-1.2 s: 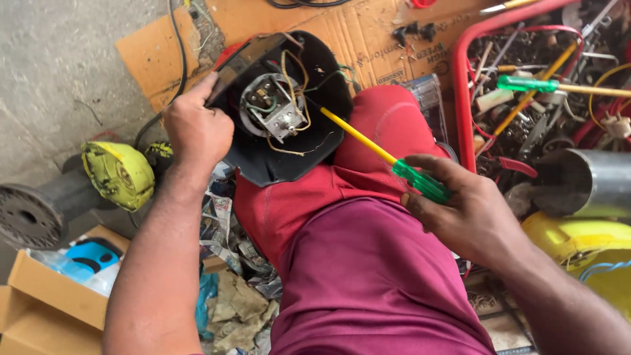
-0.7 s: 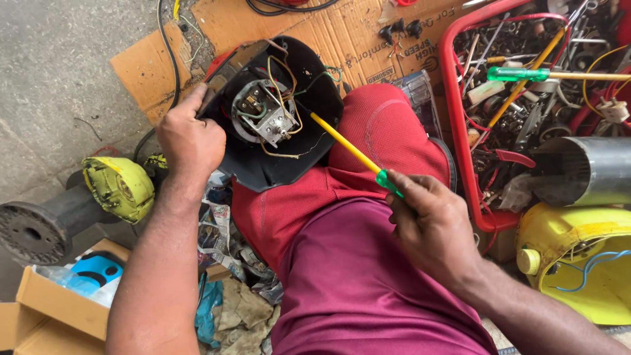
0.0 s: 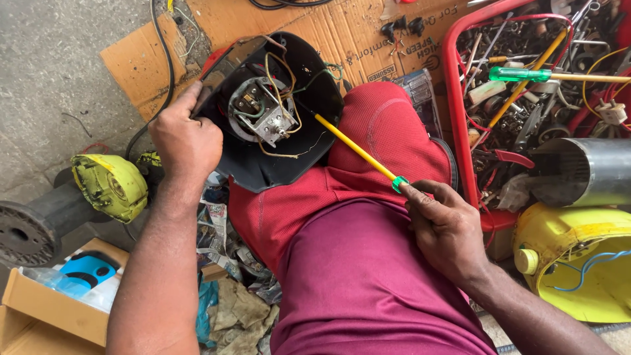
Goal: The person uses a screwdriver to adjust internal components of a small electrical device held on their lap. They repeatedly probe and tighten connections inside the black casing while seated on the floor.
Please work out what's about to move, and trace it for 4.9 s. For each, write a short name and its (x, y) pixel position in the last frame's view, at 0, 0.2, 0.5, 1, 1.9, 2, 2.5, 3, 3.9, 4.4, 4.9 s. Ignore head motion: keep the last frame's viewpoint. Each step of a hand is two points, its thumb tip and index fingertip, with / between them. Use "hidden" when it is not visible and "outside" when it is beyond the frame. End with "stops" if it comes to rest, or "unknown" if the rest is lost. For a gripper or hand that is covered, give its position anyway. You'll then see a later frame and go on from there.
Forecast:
black and red motor casing: (271, 110) (272, 110) (271, 110) (274, 110) (272, 112) (272, 112) (274, 111) (263, 104) (259, 100) (270, 106) (294, 91)
long yellow screwdriver with green handle: (380, 168) (381, 167) (382, 169) (381, 168) (370, 164) (371, 164) (381, 163) (352, 165) (347, 140) (455, 186) (595, 102)
left hand: (195, 114)/(197, 83) (196, 113)/(197, 83) (196, 114)/(197, 81) (198, 114)/(198, 81) (199, 113)/(201, 84) (199, 113)/(201, 84) (204, 117)/(204, 83) (209, 116)/(207, 85) (202, 119)/(200, 87) (210, 133)/(207, 121) (271, 151)/(280, 153)
right hand: (409, 207)/(401, 186) (410, 208)/(400, 187) (411, 209)/(400, 187) (410, 210)/(398, 189) (398, 205)/(385, 188) (401, 207)/(386, 187) (429, 217)/(431, 210) (380, 234)/(385, 223) (391, 212)/(378, 193) (539, 304)/(507, 263) (514, 190)/(520, 178)

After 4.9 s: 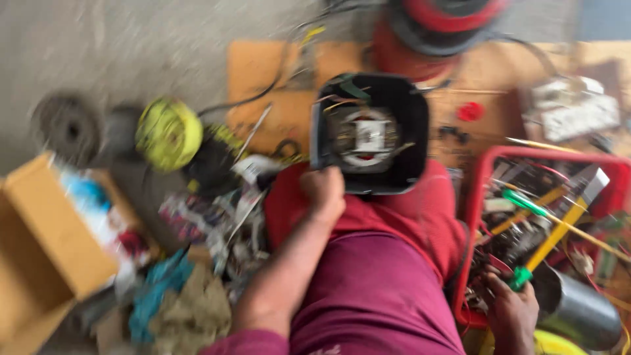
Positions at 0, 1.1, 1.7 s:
black and red motor casing: (371, 134) (391, 124) (450, 134)
long yellow screwdriver with green handle: (556, 235) (474, 201) (474, 201)
left hand: (328, 167)/(329, 172) (272, 248)/(278, 251) (217, 240)/(239, 222)
right hand: (493, 276)/(499, 270) (405, 169)/(399, 165) (462, 180)/(464, 170)

